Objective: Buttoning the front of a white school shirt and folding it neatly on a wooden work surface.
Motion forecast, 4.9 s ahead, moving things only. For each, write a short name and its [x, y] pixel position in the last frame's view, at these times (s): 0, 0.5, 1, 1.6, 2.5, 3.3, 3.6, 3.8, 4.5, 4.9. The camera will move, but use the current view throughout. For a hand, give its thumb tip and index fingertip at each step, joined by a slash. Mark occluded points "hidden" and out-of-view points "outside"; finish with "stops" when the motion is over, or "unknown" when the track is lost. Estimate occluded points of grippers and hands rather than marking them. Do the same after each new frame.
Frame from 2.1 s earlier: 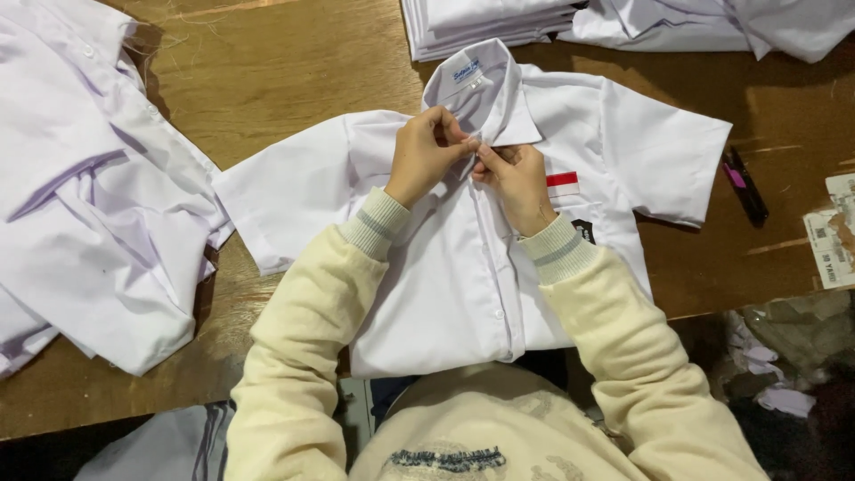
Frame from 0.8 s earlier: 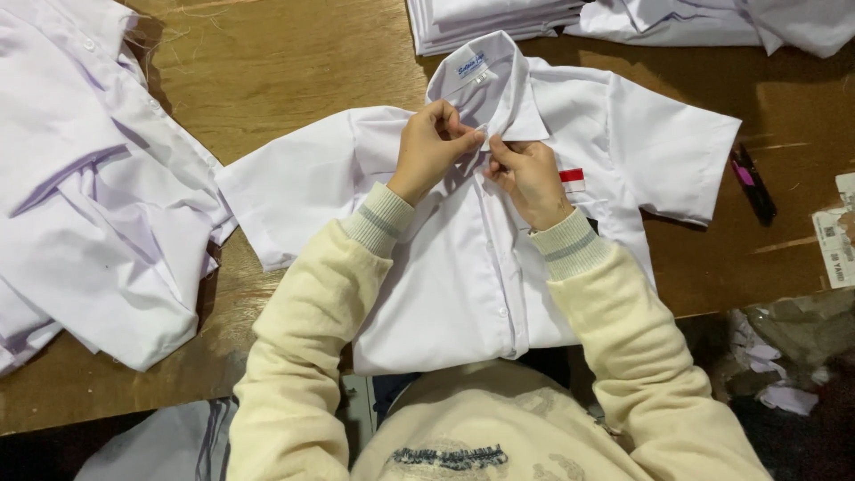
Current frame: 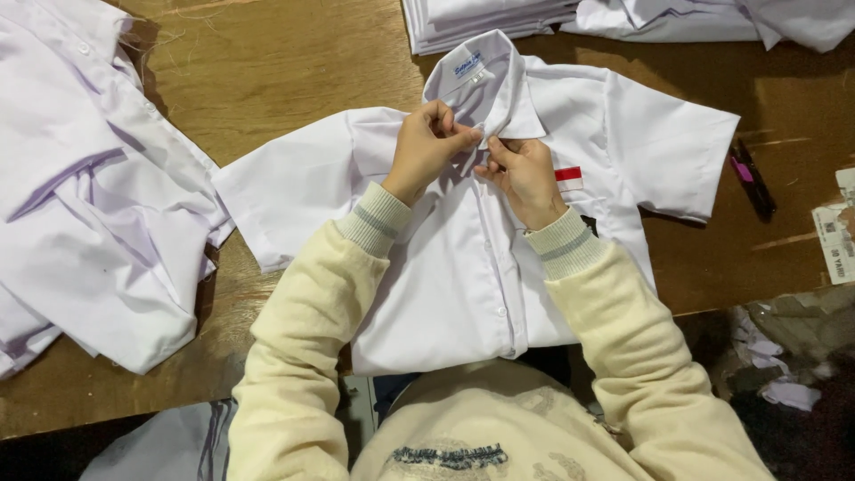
left hand: [482, 133]/[453, 130] [481, 136]/[454, 131] [481, 141]/[457, 131] [481, 139]/[473, 129] [480, 142]/[473, 130] [470, 140]/[464, 127] stops
right hand: [489, 137]/[486, 143] [489, 137]/[487, 143] [485, 136]/[483, 147] [486, 138]/[482, 146] [488, 139]/[485, 144] [473, 136]/[482, 146] [471, 136]/[482, 148] [469, 136]/[480, 145] [471, 141]/[484, 150] [481, 141]/[485, 142]

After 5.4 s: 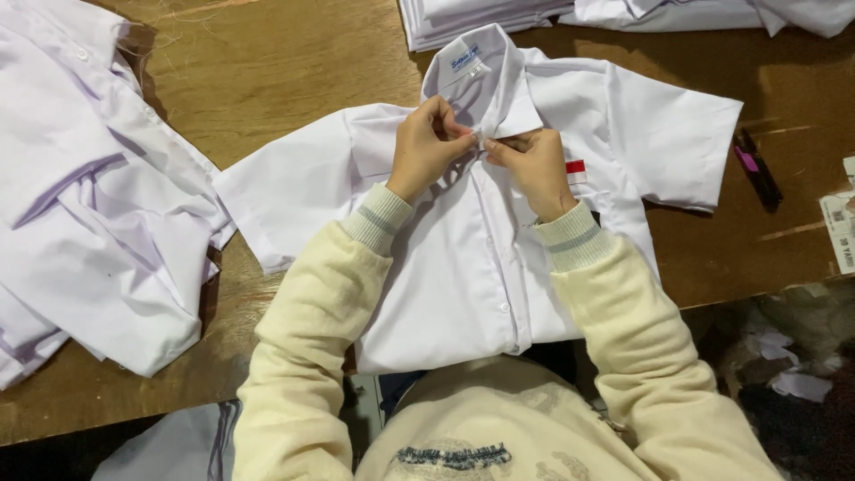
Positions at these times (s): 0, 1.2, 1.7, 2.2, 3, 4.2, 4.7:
left hand: [473, 139]/[455, 130] [489, 149]/[484, 135] [489, 137]/[486, 137] [486, 134]/[487, 137] [480, 131]/[467, 121] [480, 132]/[454, 122] [476, 132]/[443, 126]
right hand: [480, 141]/[491, 133] [493, 129]/[496, 135] [500, 131]/[498, 139] [498, 132]/[500, 137] [489, 128]/[493, 141] stops

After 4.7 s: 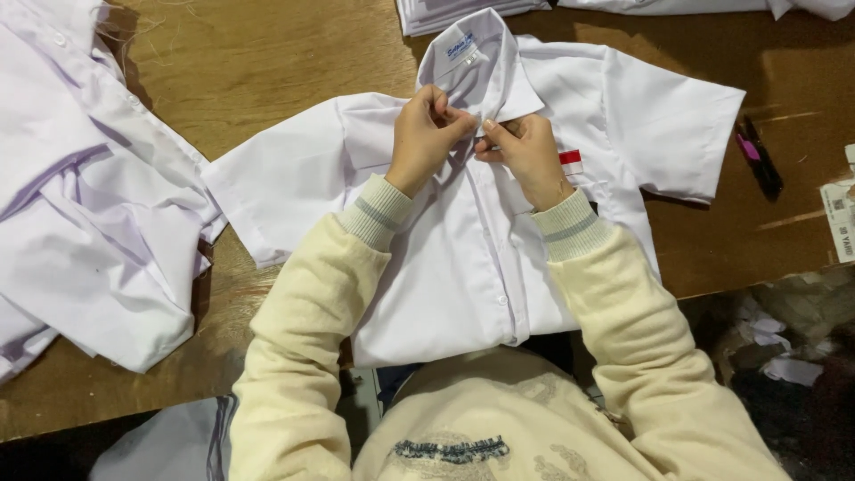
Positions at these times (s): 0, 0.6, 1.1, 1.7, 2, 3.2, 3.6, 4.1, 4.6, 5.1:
left hand: [472, 122]/[437, 115] [468, 125]/[434, 120] [471, 123]/[447, 112] [471, 121]/[446, 112] [468, 118]/[450, 114] [450, 119]/[452, 111] [449, 120]/[454, 110] [450, 119]/[454, 108] [460, 121]/[474, 101] [489, 108]/[503, 108]
right hand: [482, 121]/[477, 128] [480, 125]/[475, 128] [470, 123]/[478, 126] [469, 123]/[480, 125] [466, 118]/[479, 125] [470, 120]/[483, 123] [473, 118]/[486, 118] [472, 113]/[483, 116] [477, 111]/[489, 110] [474, 119]/[482, 106]

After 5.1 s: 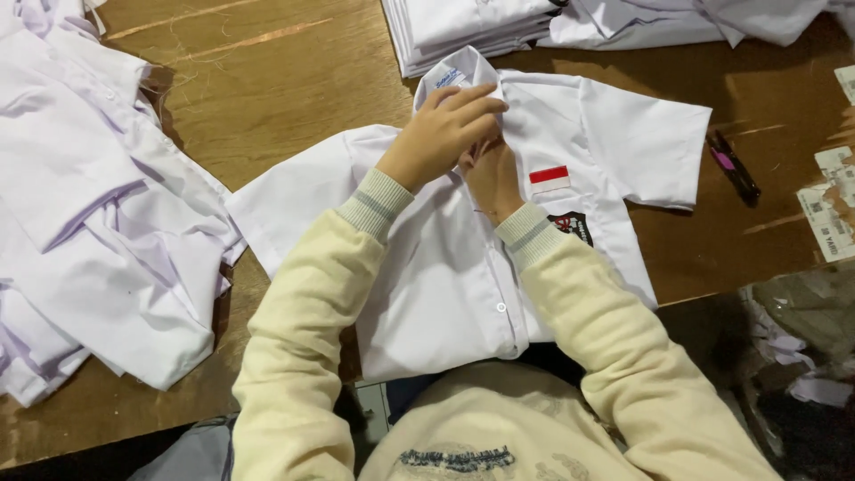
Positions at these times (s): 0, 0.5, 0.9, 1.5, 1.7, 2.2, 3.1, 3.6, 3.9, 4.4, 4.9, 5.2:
left hand: [479, 130]/[491, 128] [452, 144]/[471, 121] [462, 153]/[457, 136] [459, 145]/[459, 136] [466, 138]/[465, 133] [467, 130]/[464, 129] [469, 127]/[464, 133] [471, 128]/[466, 133] [474, 132]/[467, 133] [473, 127]/[475, 124] [472, 142]/[466, 133] [467, 130]/[465, 132]

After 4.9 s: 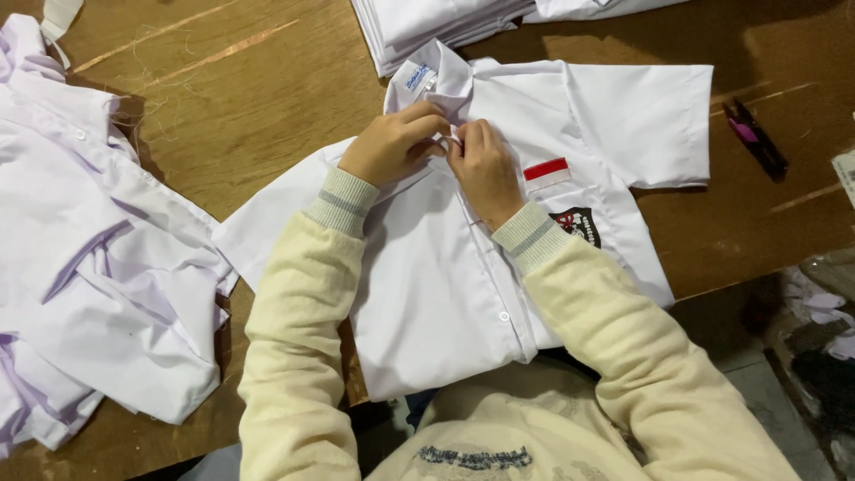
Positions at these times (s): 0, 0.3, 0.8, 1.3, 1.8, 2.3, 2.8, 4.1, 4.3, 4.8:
left hand: [452, 148]/[444, 138] [446, 133]/[444, 135] [443, 127]/[448, 135] [437, 130]/[448, 136] [436, 139]/[443, 135] [445, 139]/[443, 136] stops

